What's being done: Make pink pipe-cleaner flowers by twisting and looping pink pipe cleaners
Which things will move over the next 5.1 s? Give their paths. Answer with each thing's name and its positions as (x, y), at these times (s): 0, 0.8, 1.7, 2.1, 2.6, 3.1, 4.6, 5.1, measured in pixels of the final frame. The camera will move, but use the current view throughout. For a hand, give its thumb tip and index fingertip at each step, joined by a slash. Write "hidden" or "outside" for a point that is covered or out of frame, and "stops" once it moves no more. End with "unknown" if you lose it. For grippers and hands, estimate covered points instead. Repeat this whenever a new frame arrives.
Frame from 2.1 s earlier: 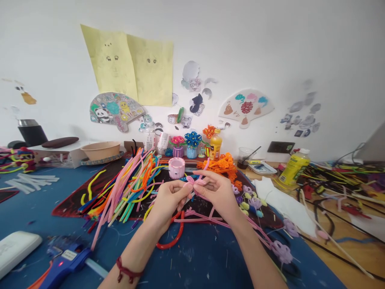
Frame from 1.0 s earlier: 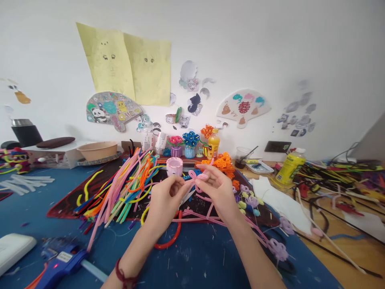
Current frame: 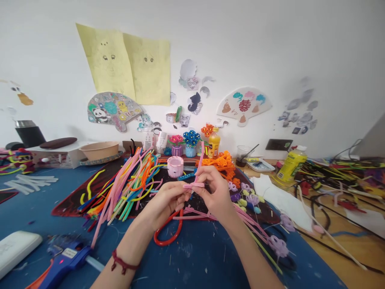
left hand: (193, 186)/(191, 195) (190, 188)/(190, 194) (190, 185)/(191, 188) (193, 184)/(191, 188) (190, 180)/(186, 188) (184, 179)/(184, 185) (194, 197)/(195, 197) (192, 188)/(186, 196)
right hand: (194, 185)/(196, 177) (192, 184)/(204, 173) (193, 184)/(204, 178) (194, 181)/(209, 173) (191, 187)/(192, 183) (194, 181)/(193, 182) (194, 186)/(192, 192) (192, 190)/(191, 193)

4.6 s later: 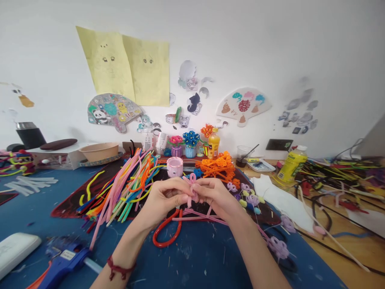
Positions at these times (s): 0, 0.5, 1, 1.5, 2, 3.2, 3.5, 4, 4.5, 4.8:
left hand: (192, 198)/(194, 198) (190, 189)/(185, 196) (186, 191)/(180, 196) (186, 185)/(182, 191) (187, 185)/(183, 190) (187, 185)/(186, 190) (188, 187)/(188, 188) (185, 185)/(187, 189) (188, 184)/(186, 187) (187, 194)/(194, 198)
right hand: (193, 187)/(191, 193) (191, 191)/(190, 194) (194, 193)/(191, 194) (190, 188)/(189, 188) (189, 187)/(188, 187) (186, 187)/(184, 190) (187, 187)/(187, 193) (189, 186)/(189, 193) (190, 186)/(183, 189) (189, 188)/(192, 196)

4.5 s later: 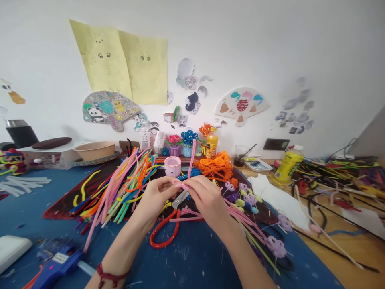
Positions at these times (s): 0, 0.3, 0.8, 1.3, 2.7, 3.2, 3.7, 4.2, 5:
pink pipe-cleaner flower: (182, 185) (191, 189) (185, 185) (192, 189) (186, 187) (182, 183) (186, 176) (187, 183) (185, 183)
left hand: (186, 184)/(185, 187) (185, 194)/(192, 198) (185, 180)/(183, 191) (188, 195)/(191, 201) (188, 184)/(185, 195) (184, 178)/(181, 195) (186, 186)/(181, 177) (184, 188)/(183, 189) (183, 183)/(181, 195)
right hand: (188, 186)/(181, 188) (187, 188)/(190, 196) (194, 183)/(183, 184) (193, 192)/(195, 198) (188, 188)/(189, 170) (191, 183)/(188, 174) (187, 183)/(183, 185) (186, 185)/(185, 194) (185, 185)/(184, 192)

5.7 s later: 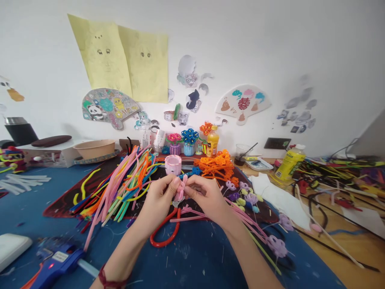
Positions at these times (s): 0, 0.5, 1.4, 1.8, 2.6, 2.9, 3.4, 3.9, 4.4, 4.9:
pink pipe-cleaner flower: (182, 186) (187, 180) (187, 187) (185, 190) (184, 182) (185, 184) (186, 184) (184, 187) (187, 177) (188, 176)
left hand: (182, 179)/(176, 197) (185, 185)/(183, 187) (186, 187)/(184, 200) (185, 186)/(183, 200) (182, 185)/(181, 191) (185, 185)/(183, 194) (188, 183)/(188, 194) (188, 187)/(186, 202) (189, 186)/(184, 186) (183, 184)/(181, 189)
right hand: (183, 188)/(181, 193) (186, 181)/(185, 187) (184, 186)/(186, 193) (184, 188)/(185, 193) (185, 181)/(184, 190) (186, 181)/(186, 192) (188, 180)/(187, 189) (183, 187)/(183, 193) (191, 175)/(188, 186) (187, 183)/(186, 192)

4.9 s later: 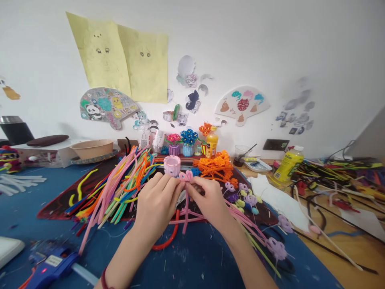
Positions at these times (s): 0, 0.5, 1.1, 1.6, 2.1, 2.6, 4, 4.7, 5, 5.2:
pink pipe-cleaner flower: (186, 177) (185, 179) (182, 185) (182, 187) (182, 180) (182, 180) (184, 187) (180, 181) (183, 180) (180, 182)
right hand: (185, 184)/(184, 193) (187, 186)/(191, 197) (186, 190)/(190, 201) (186, 190)/(189, 201) (187, 185)/(183, 191) (189, 182)/(183, 187) (183, 189)/(182, 195) stops

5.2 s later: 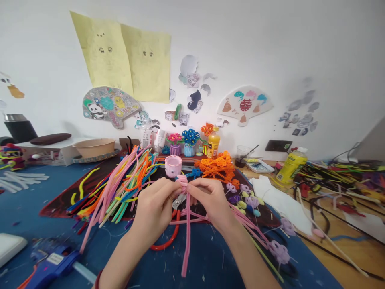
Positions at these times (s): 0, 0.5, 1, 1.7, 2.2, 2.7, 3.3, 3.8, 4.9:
left hand: (178, 188)/(183, 192) (185, 186)/(179, 203) (185, 192)/(184, 188) (183, 192)/(185, 193) (184, 192)/(188, 183) (181, 192)/(182, 197) (179, 189)/(182, 197) (184, 185)/(181, 197) (178, 181)/(177, 190)
right hand: (185, 186)/(183, 193) (185, 190)/(184, 198) (187, 189)/(189, 199) (184, 194)/(187, 201) (190, 183)/(187, 194) (185, 189)/(186, 196) (184, 197)/(183, 203) (186, 193)/(185, 201) (187, 193)/(185, 207)

